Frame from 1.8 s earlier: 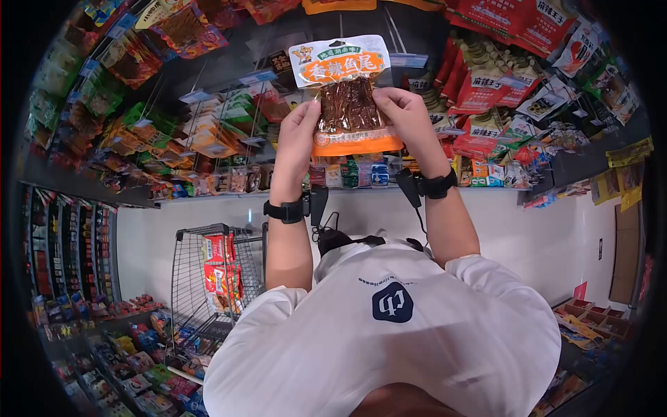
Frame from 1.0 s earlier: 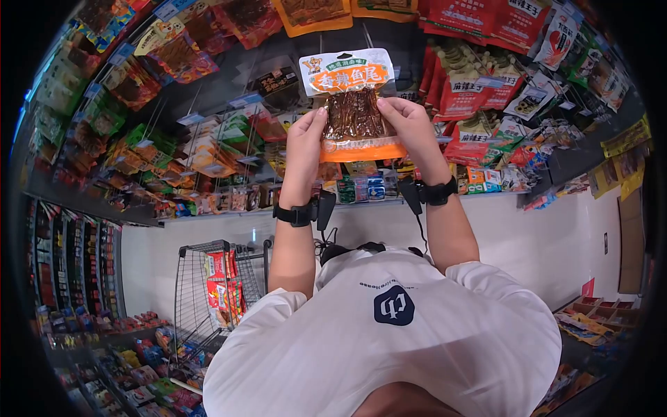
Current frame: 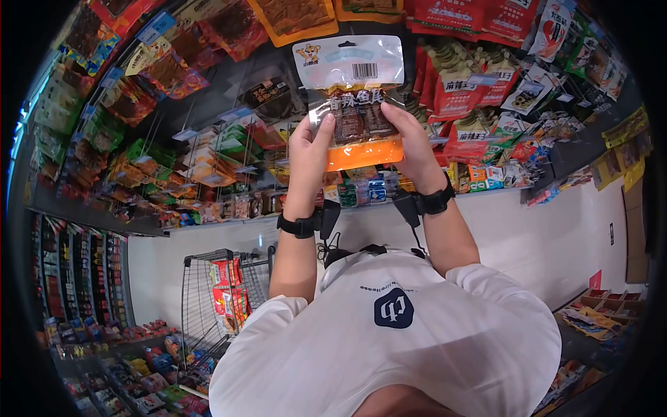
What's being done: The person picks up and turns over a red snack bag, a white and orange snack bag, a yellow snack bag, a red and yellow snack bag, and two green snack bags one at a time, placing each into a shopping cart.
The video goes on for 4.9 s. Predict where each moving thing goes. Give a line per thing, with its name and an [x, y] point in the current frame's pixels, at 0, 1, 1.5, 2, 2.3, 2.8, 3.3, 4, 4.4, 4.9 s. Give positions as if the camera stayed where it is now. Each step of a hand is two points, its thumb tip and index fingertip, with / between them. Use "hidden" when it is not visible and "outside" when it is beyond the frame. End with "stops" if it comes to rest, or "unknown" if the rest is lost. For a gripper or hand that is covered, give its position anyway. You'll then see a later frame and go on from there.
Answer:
white and orange snack bag: [353, 104] [350, 98] [345, 91] [341, 87] [369, 67] [360, 99] [360, 99] [291, 139] [189, 222] [166, 302]
left hand: [328, 116]/[327, 111] [324, 110]/[333, 108] [309, 101]/[328, 104] [303, 93]/[325, 93] [356, 98]/[367, 82] [323, 107]/[334, 104] [322, 108]/[334, 109] [265, 156]/[273, 156] [177, 240]/[185, 244] [169, 313]/[169, 309]
right hand: [387, 106]/[371, 106] [382, 100]/[365, 101] [377, 89]/[361, 90] [387, 88]/[379, 79] [355, 102]/[355, 75] [387, 98]/[373, 97] [387, 98]/[373, 96] [314, 132]/[305, 134] [200, 212]/[202, 211] [163, 299]/[162, 292]

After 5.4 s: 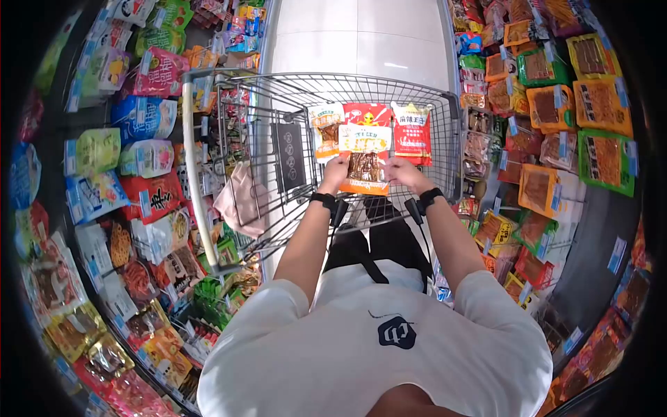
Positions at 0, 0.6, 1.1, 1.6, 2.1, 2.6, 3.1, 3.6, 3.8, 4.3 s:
white and orange snack bag: [365, 160] [365, 128] stops
left hand: [345, 162]/[347, 163] [345, 136]/[344, 133] [329, 204]/[327, 206] [339, 233]/[328, 231] unknown
right hand: [385, 167]/[381, 168] [388, 135]/[390, 128] [393, 178]/[392, 177] [434, 256]/[434, 253] unknown

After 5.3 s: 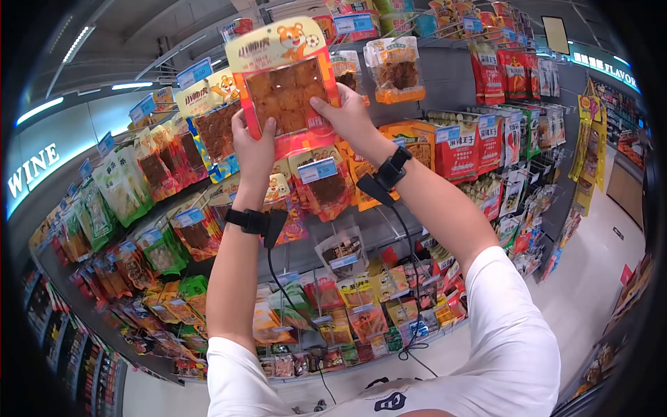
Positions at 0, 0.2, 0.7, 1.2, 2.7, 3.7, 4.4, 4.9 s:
red and yellow snack bag with tiger: [286, 90] [286, 97] [332, 208] [328, 256] [317, 289] [329, 288] [332, 288] [344, 282]
left hand: [272, 118]/[254, 109] [273, 132]/[253, 123] [322, 238]/[303, 226] [308, 290]/[301, 277] [296, 326]/[291, 306] [308, 325]/[304, 305] [311, 326]/[307, 305] [329, 331]/[325, 308]
right hand: [314, 100]/[315, 92] [319, 110]/[318, 101] [363, 217]/[358, 208] [363, 263]/[355, 255] [357, 297]/[347, 290] [372, 294]/[360, 289] [373, 296]/[362, 287] [367, 308]/[361, 293]

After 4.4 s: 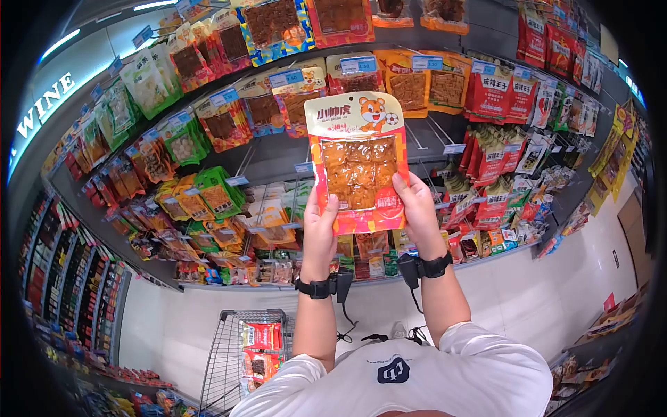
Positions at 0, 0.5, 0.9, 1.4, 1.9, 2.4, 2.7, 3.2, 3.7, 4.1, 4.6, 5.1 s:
red and yellow snack bag with tiger: [359, 165] [372, 158] [360, 165] [354, 166] [347, 162] [362, 159] [367, 162] [357, 164] [233, 263] [184, 338] [223, 384] [245, 356]
left hand: [334, 195]/[332, 177] [352, 200]/[351, 177] [335, 194]/[340, 185] [327, 194]/[335, 187] [329, 194]/[337, 186] [369, 208]/[368, 183] [330, 190]/[322, 178] [335, 192]/[333, 179] [230, 298]/[225, 289] [187, 367]/[186, 363] [235, 397]/[231, 399] [262, 370]/[264, 369]
right hand: [397, 176]/[387, 169] [390, 187]/[385, 174] [390, 186]/[383, 173] [382, 185]/[381, 171] [379, 181]/[401, 159] [373, 185]/[370, 169] [396, 174]/[386, 172] [384, 173]/[376, 169] [253, 253]/[249, 254] [189, 333]/[190, 333] [230, 372]/[227, 370] [261, 344]/[262, 341]

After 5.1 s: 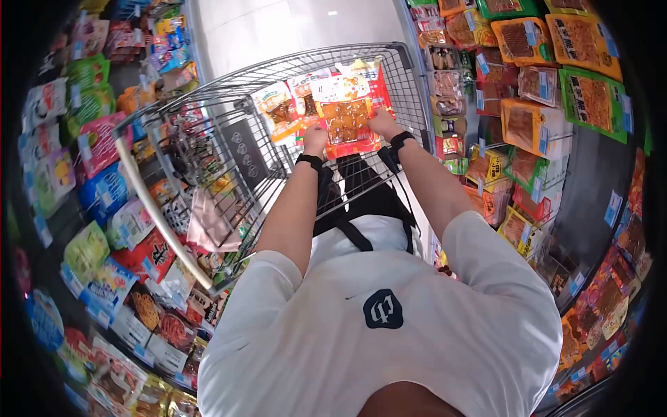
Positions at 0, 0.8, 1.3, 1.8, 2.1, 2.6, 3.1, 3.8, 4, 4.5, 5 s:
red and yellow snack bag with tiger: [345, 116] [358, 40] stops
left hand: [323, 130]/[324, 130] [299, 130]/[300, 130] [282, 213]/[280, 219] [274, 189]/[273, 195] [268, 155]/[263, 162] [266, 131]/[255, 139] [295, 101]/[291, 93] [551, 330]/[557, 335] [568, 387]/[570, 393] unknown
right hand: [366, 121]/[369, 116] [368, 118]/[367, 115] [373, 172]/[372, 166] [369, 155]/[368, 150] [373, 141]/[368, 128] [451, 211]/[456, 208] [391, 250]/[385, 251] [510, 330]/[514, 327] [542, 387]/[547, 381] unknown

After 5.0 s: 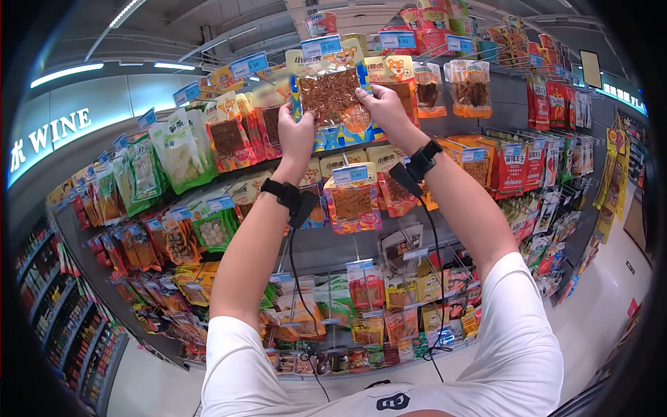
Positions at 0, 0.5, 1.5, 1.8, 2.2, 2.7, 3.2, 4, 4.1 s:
blue and yellow snack bag with tiger: [330, 95] [335, 100] [374, 296] [349, 328] [347, 331] [361, 320] [366, 321] [386, 314] [382, 316]
left hand: [310, 111]/[298, 103] [307, 120]/[300, 113] [352, 320]/[355, 314] [321, 348]/[330, 350] [310, 352]/[327, 344] [323, 340]/[339, 335] [331, 345]/[346, 346] [356, 344]/[353, 335] [354, 352]/[356, 347]
right hand: [358, 88]/[355, 96] [369, 97]/[363, 103] [406, 301]/[399, 298] [381, 332]/[377, 330] [383, 338]/[376, 335] [398, 326]/[390, 322] [402, 328]/[396, 320] [419, 334]/[408, 322] [419, 333]/[410, 322]

